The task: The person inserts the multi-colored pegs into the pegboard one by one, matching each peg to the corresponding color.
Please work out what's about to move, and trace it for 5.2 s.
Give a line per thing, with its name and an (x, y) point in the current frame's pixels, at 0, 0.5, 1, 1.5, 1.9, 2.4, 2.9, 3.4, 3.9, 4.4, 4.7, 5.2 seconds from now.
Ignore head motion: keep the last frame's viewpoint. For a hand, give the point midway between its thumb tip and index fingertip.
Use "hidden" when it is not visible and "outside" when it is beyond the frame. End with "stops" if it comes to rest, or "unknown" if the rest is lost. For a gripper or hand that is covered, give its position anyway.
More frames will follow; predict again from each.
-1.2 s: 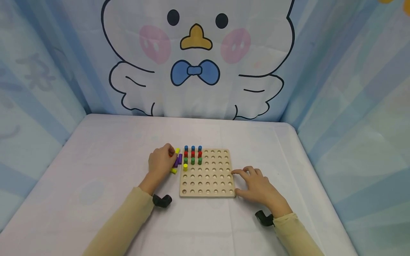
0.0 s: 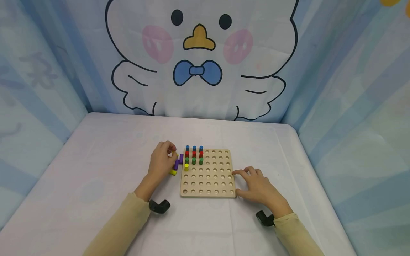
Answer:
yellow peg: (174, 154) (185, 155) (194, 164) stops
left hand: (177, 151) (184, 151) (193, 158) (194, 162) (194, 162) (195, 163) (190, 165) (178, 171) (175, 174) (171, 174) (171, 173) (174, 168)

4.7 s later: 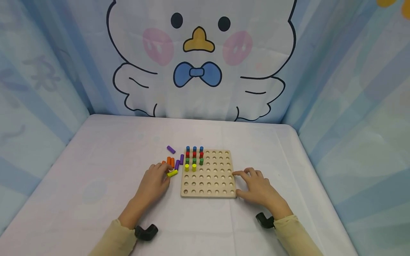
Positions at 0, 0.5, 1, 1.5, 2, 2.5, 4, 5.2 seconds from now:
yellow peg: (172, 174) (175, 171) (181, 168) (192, 167) (200, 165) stops
left hand: (172, 173) (175, 169) (181, 164) (190, 166) (199, 165) (201, 167) (202, 166) (173, 163)

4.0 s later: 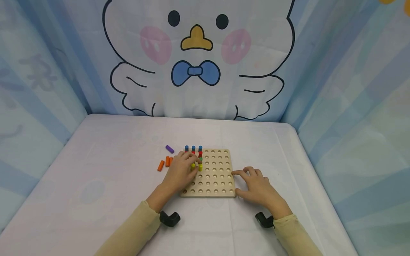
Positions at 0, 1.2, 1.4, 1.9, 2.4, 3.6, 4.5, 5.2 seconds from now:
orange peg: (161, 166) (161, 166) (161, 166) (159, 170) (158, 171) (177, 167) (184, 173) (185, 174)
left hand: (201, 166) (172, 163) (166, 165) (162, 167) (163, 169) (178, 164) (185, 171) (185, 171)

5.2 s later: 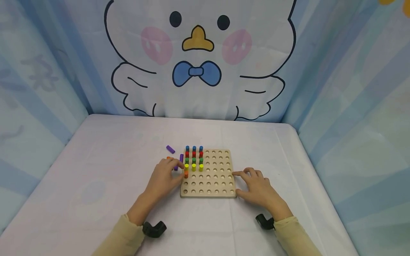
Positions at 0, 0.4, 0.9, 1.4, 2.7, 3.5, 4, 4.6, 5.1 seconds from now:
orange peg: (168, 158) (168, 158) (168, 158) (167, 162) (170, 165) (189, 169) (192, 174) stops
left hand: (185, 171) (178, 167) (173, 164) (170, 168) (172, 162) (189, 166) (193, 172) (195, 170) (183, 161)

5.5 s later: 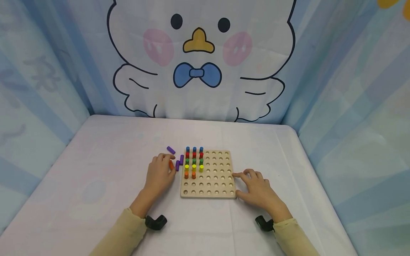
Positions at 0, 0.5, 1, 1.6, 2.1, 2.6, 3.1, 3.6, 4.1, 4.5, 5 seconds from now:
orange peg: (172, 165) (171, 164) (172, 166) (176, 162) (187, 166) (199, 172) (200, 176) stops
left hand: (177, 163) (175, 161) (176, 164) (181, 163) (189, 164) (199, 171) (202, 172) (201, 172) (192, 164) (201, 170) (181, 158)

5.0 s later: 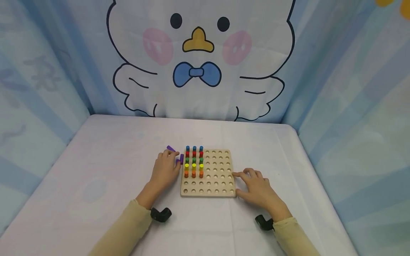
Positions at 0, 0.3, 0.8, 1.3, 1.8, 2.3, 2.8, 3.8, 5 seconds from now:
purple peg: (177, 162) (177, 163) (175, 169) (178, 173) (182, 179) (185, 179) (185, 180) stops
left hand: (181, 157) (181, 162) (181, 168) (182, 172) (187, 177) (188, 178) (190, 178) (182, 158) (185, 159)

